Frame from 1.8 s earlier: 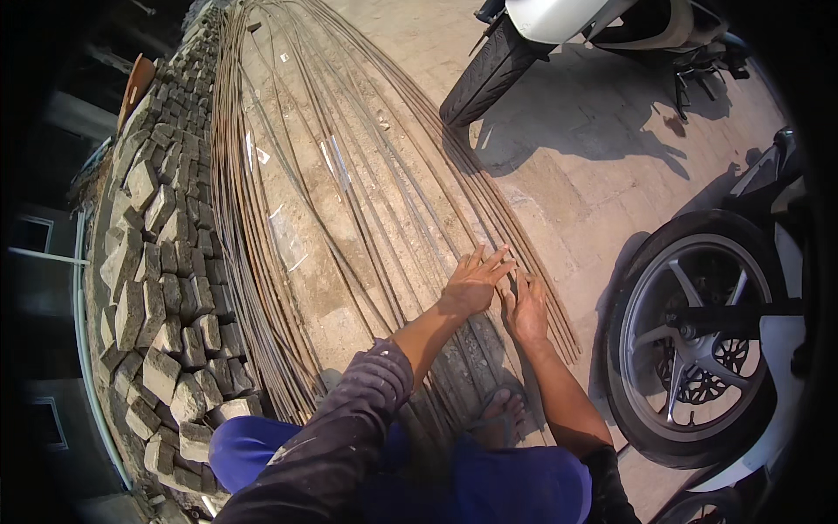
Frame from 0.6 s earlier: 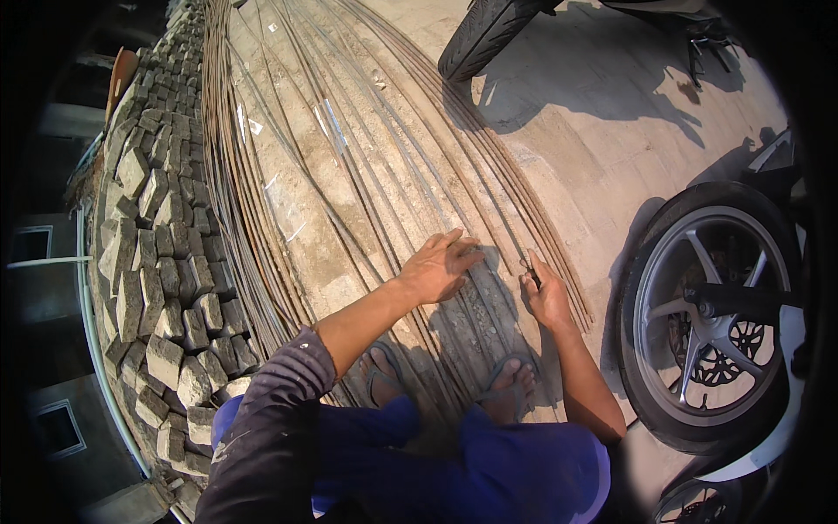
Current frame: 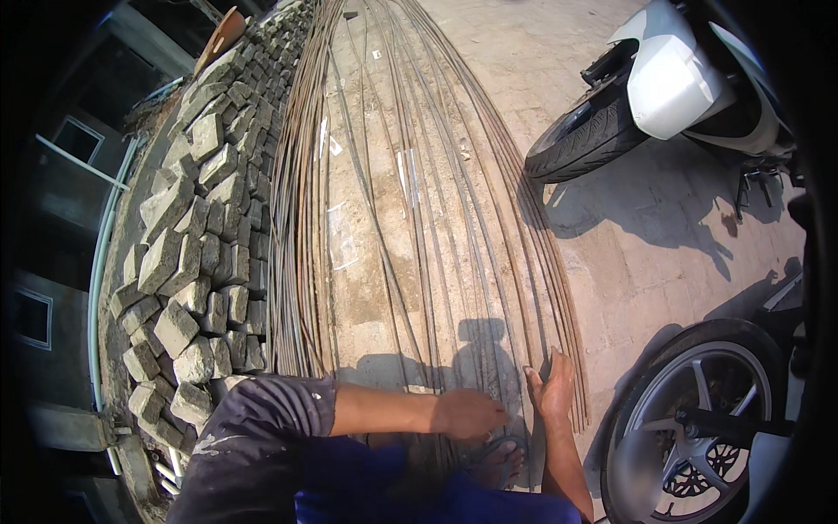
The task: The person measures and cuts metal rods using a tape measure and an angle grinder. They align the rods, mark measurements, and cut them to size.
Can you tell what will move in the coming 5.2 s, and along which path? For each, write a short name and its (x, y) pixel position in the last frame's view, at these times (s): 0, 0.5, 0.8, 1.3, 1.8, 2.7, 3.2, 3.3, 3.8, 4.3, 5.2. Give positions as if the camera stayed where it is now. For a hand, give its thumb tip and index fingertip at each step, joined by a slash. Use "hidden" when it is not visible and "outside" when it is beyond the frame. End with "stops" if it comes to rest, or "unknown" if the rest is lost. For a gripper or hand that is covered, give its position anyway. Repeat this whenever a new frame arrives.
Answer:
long steel rod: (513, 223) (502, 164) (489, 141) (484, 151) (495, 153) (532, 226) hidden hidden hidden hidden hidden
left hand: (480, 436)/(499, 418) (438, 456)/(459, 419) (414, 419)/(428, 386) (401, 419)/(419, 381) (402, 418)/(415, 380) (417, 459)/(444, 415) (451, 411)/(455, 387) (430, 423)/(429, 401) (244, 483)/(258, 475) (164, 311)/(171, 316) outside
right hand: (532, 372)/(557, 347) (542, 313)/(558, 305) (550, 291)/(552, 292) (530, 299)/(531, 289) (536, 300)/(534, 291) (535, 329)/(537, 320) (544, 402)/(545, 407) (548, 407)/(551, 397) outside/(576, 519) (625, 392)/(640, 380) outside

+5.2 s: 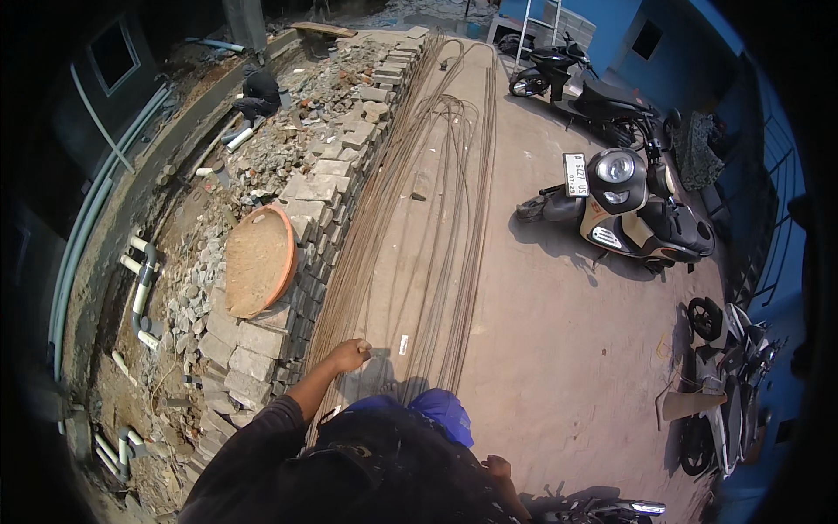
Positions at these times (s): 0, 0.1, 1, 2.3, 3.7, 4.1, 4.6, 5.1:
yellow and black tape measure: hidden hidden hidden hidden (515, 75) (515, 75) (519, 87) (490, 59)
left hand: (370, 356)/(369, 352) (398, 314)/(397, 311) (383, 206)/(378, 213) (459, 97)/(457, 101) (480, 48)/(470, 53) (483, 50)/(478, 52) (506, 59)/(505, 63) (486, 62)/(488, 66)
right hand: (487, 451)/(483, 453) (483, 447)/(477, 450) (549, 139)/(543, 149) (530, 94)/(529, 97) (510, 51)/(511, 55) (504, 69)/(506, 72) (517, 87)/(522, 89) (493, 63)/(492, 66)

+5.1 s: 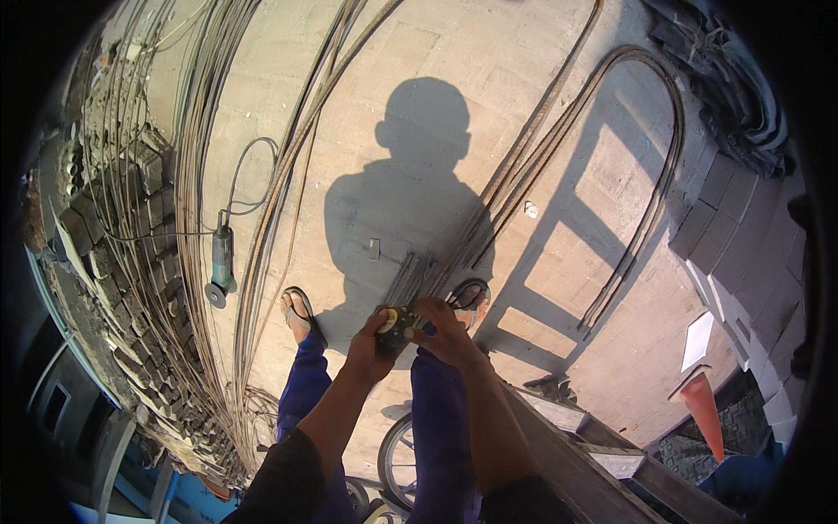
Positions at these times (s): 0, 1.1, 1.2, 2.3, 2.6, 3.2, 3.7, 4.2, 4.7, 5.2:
yellow and black tape measure: (394, 326) (232, 497) (215, 514) (369, 520) outside outside outside outside (291, 523) (289, 517)
left hand: (378, 310)/(394, 303) outside/(313, 480) (186, 515)/(209, 465) (348, 514)/(372, 498) outside/(324, 520) outside outside outside (291, 519)/(290, 517) (289, 513)/(289, 511)
right hand: (415, 321)/(422, 301) (452, 365)/(447, 359) (261, 326)/(290, 322) (144, 436)/(143, 433) (196, 496)/(198, 496) outside outside (204, 495)/(207, 493) (240, 505)/(240, 503) (240, 491)/(241, 492)

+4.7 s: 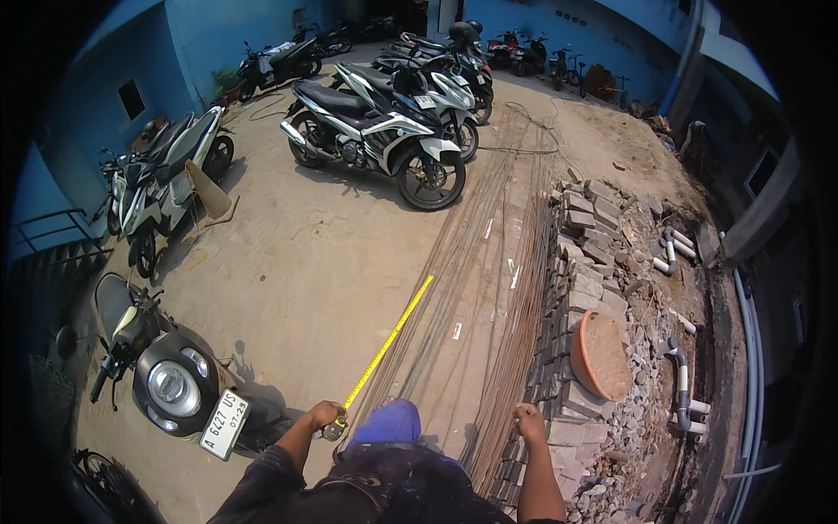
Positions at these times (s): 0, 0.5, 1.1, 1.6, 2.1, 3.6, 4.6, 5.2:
yellow and black tape measure: (333, 427) (395, 311) (446, 247) (472, 224) (476, 208) (465, 228) (442, 293) (375, 404)
left hand: (344, 414)/(346, 418) (404, 301)/(403, 307) (450, 242)/(447, 245) (473, 218)/(472, 222) (476, 202)/(474, 208) (468, 223)/(466, 227) (448, 293)/(446, 296) (378, 411)/(376, 413)
right hand: (520, 405)/(516, 410) (520, 394)/(516, 398) (559, 273)/(556, 275) (569, 263)/(567, 268) (547, 245)/(546, 252) (544, 239)/(545, 245) (477, 204)/(478, 208) (443, 279)/(444, 281)

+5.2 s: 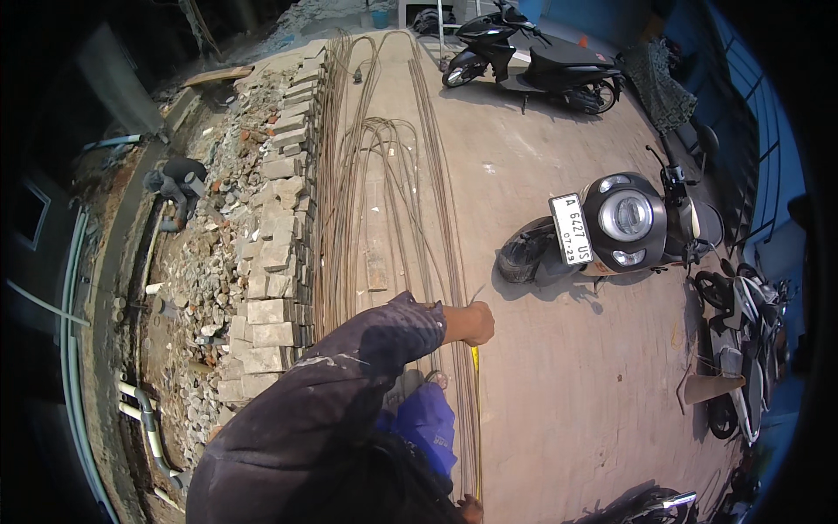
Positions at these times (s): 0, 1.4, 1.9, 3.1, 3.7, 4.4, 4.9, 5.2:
yellow and black tape measure: (474, 343) (422, 105) (416, 63) (409, 33) (410, 25) (416, 38) (417, 61) (416, 76)
small white marker pen: hidden hidden hidden (378, 84) (402, 57) (369, 39) (392, 44) (402, 60)
left hand: (468, 338)/(468, 335) (421, 101)/(418, 104) (416, 61)/(414, 64) (410, 31)/(409, 34) (416, 24)/(413, 26) (422, 38)/(420, 42) (422, 63)/(420, 66) (421, 80)/(420, 82)
right hand: (465, 496)/(462, 495) (458, 257)/(452, 261) (459, 164)/(454, 166) (381, 84)/(377, 84) (404, 55)/(402, 59) (370, 38)/(370, 40) (393, 43)/(393, 46) (402, 58)/(403, 61)

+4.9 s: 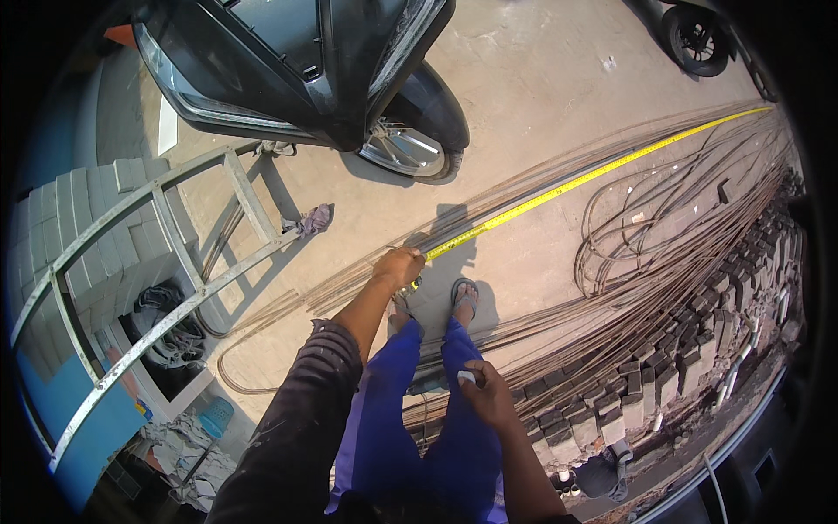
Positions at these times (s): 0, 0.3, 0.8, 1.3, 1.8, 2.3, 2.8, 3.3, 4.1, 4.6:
yellow and black tape measure: (410, 279) (409, 266) (412, 255) (410, 256) (424, 273) (446, 251) (444, 243) (437, 273) (392, 271) (379, 274)
small white marker pen: (467, 377) (460, 316) hidden hidden hidden (440, 296) (456, 277) (429, 226) stops
left hand: (422, 259)/(419, 261) (421, 245)/(415, 248) (421, 240)/(419, 245) (421, 241)/(419, 246) (434, 258)/(433, 262) (444, 250)/(444, 246) (442, 243)/(442, 238) (439, 258)/(440, 259) (401, 253)/(402, 254) (386, 256)/(385, 258)
right hand: (462, 379)/(467, 370) (455, 320)/(458, 312) (452, 307)/(449, 300) (426, 304)/(421, 300) (424, 325)/(418, 314) (444, 299)/(433, 294) (457, 283)/(453, 278) (434, 232)/(425, 220) stops

